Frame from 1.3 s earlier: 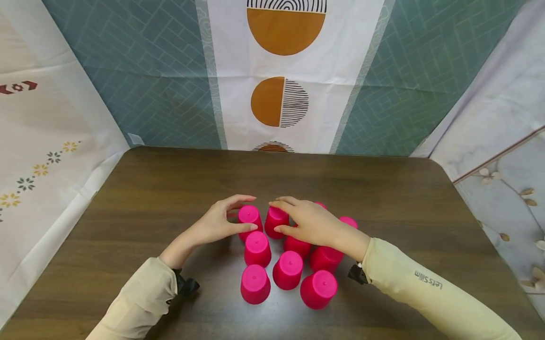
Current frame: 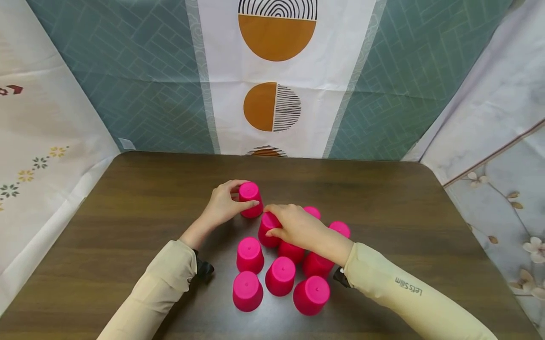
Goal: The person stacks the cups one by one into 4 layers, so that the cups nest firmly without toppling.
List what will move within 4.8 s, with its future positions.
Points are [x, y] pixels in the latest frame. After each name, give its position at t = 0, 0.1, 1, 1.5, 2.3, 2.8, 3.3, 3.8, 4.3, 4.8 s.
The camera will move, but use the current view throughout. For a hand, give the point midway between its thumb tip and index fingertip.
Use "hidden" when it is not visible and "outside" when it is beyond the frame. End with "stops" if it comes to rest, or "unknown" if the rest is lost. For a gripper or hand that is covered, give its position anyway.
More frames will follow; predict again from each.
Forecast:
pink plastic cup: [269, 230] [269, 230] [269, 230] [270, 223] [277, 192] [272, 199] [268, 203] [264, 205] [276, 209] [276, 209]
pink plastic cup: [250, 256] [250, 256] [250, 256] [250, 256] [251, 251] [250, 252] [251, 253] [250, 253] [252, 253] [250, 237]
left hand: [250, 193] [250, 194] [247, 197] [237, 216] [257, 243] [255, 247] [254, 251] [253, 251] [254, 251] [251, 231]
right hand: [263, 225] [264, 225] [263, 225] [268, 216] [276, 185] [271, 190] [269, 196] [267, 201] [280, 197] [299, 212]

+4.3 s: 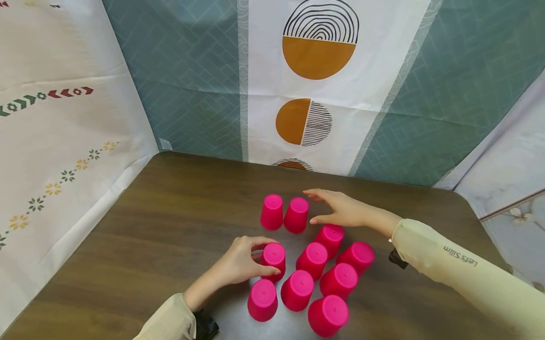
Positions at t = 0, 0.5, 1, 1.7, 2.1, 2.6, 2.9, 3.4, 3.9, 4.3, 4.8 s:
pink plastic cup: [273, 261] [275, 245] [287, 219] [325, 197] [328, 201] [326, 209] [329, 210] [326, 213] stops
left hand: [277, 259] [276, 239] [285, 209] [322, 187] [327, 194] [330, 203] [332, 208] [329, 211] [327, 211] [327, 212] [322, 221]
right hand: [305, 208] [323, 225] [328, 234] stops

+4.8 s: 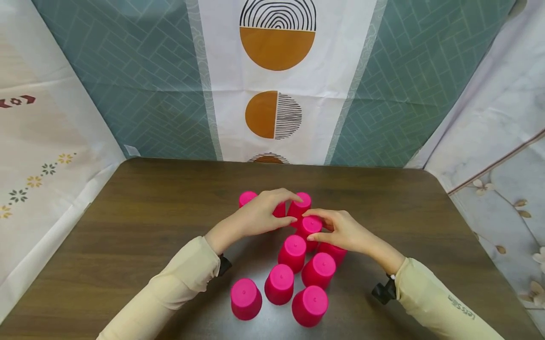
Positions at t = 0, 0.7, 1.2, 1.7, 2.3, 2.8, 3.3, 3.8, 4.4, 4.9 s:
pink plastic cup: [309, 231] [320, 215] [334, 198] [332, 198] [324, 210] stops
pink plastic cup: [292, 253] [293, 253] [293, 253] [294, 252] [294, 252] [294, 253] [294, 253] [287, 248] [254, 204] [249, 187]
left hand: [296, 214] [298, 250] [298, 252] [298, 252] [297, 252] [297, 253] [297, 253] [291, 245] [254, 198] [246, 179]
right hand: [303, 228] [320, 208] [337, 187] [332, 187] [321, 201] [319, 203] [320, 205] [330, 200] [331, 229] [328, 241]

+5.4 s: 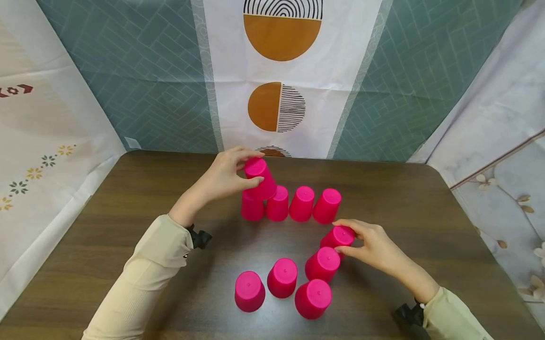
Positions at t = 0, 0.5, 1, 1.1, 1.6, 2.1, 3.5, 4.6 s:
pink plastic cup: [338, 240] [339, 239] [339, 240] [339, 240] [339, 239] [339, 239] [315, 179] [294, 178]
left hand: [259, 169] [266, 169] [271, 170] [270, 170] [269, 171] [238, 177] [249, 286] [251, 289]
right hand: [333, 239] [333, 238] [333, 239] [333, 239] [333, 239] [334, 238] [312, 172] [289, 170]

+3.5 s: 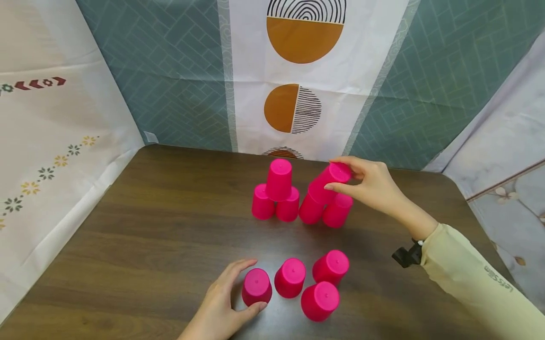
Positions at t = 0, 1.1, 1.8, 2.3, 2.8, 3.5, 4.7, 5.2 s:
pink plastic cup: [330, 182] [309, 180] stops
pink plastic cup: [256, 288] [257, 289] [258, 289] [258, 289] [256, 288] [261, 245] [347, 187] [351, 175]
left hand: [260, 283] [261, 287] [261, 287] [262, 287] [260, 283] [261, 240] [352, 182] [359, 171]
right hand: [327, 175] [304, 172] [300, 174] [303, 170] [322, 188] [324, 248] [328, 268] [327, 268]

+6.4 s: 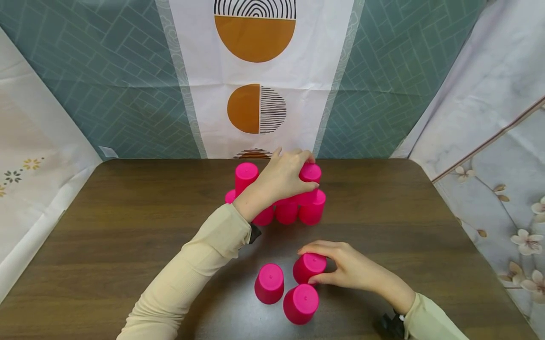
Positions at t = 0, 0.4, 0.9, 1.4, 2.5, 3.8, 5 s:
pink plastic cup: [310, 267] [310, 268] [310, 269] [325, 259] [322, 163] [294, 153] [291, 154]
pink plastic cup: [269, 283] [269, 283] [269, 283] [269, 283] [263, 287] [265, 287] [266, 299]
left hand: [313, 174] [312, 174] [309, 181] [287, 238] [266, 290] [263, 290] [265, 298]
right hand: [300, 269] [302, 270] [302, 269] [320, 257] [322, 153] [287, 138] [312, 157]

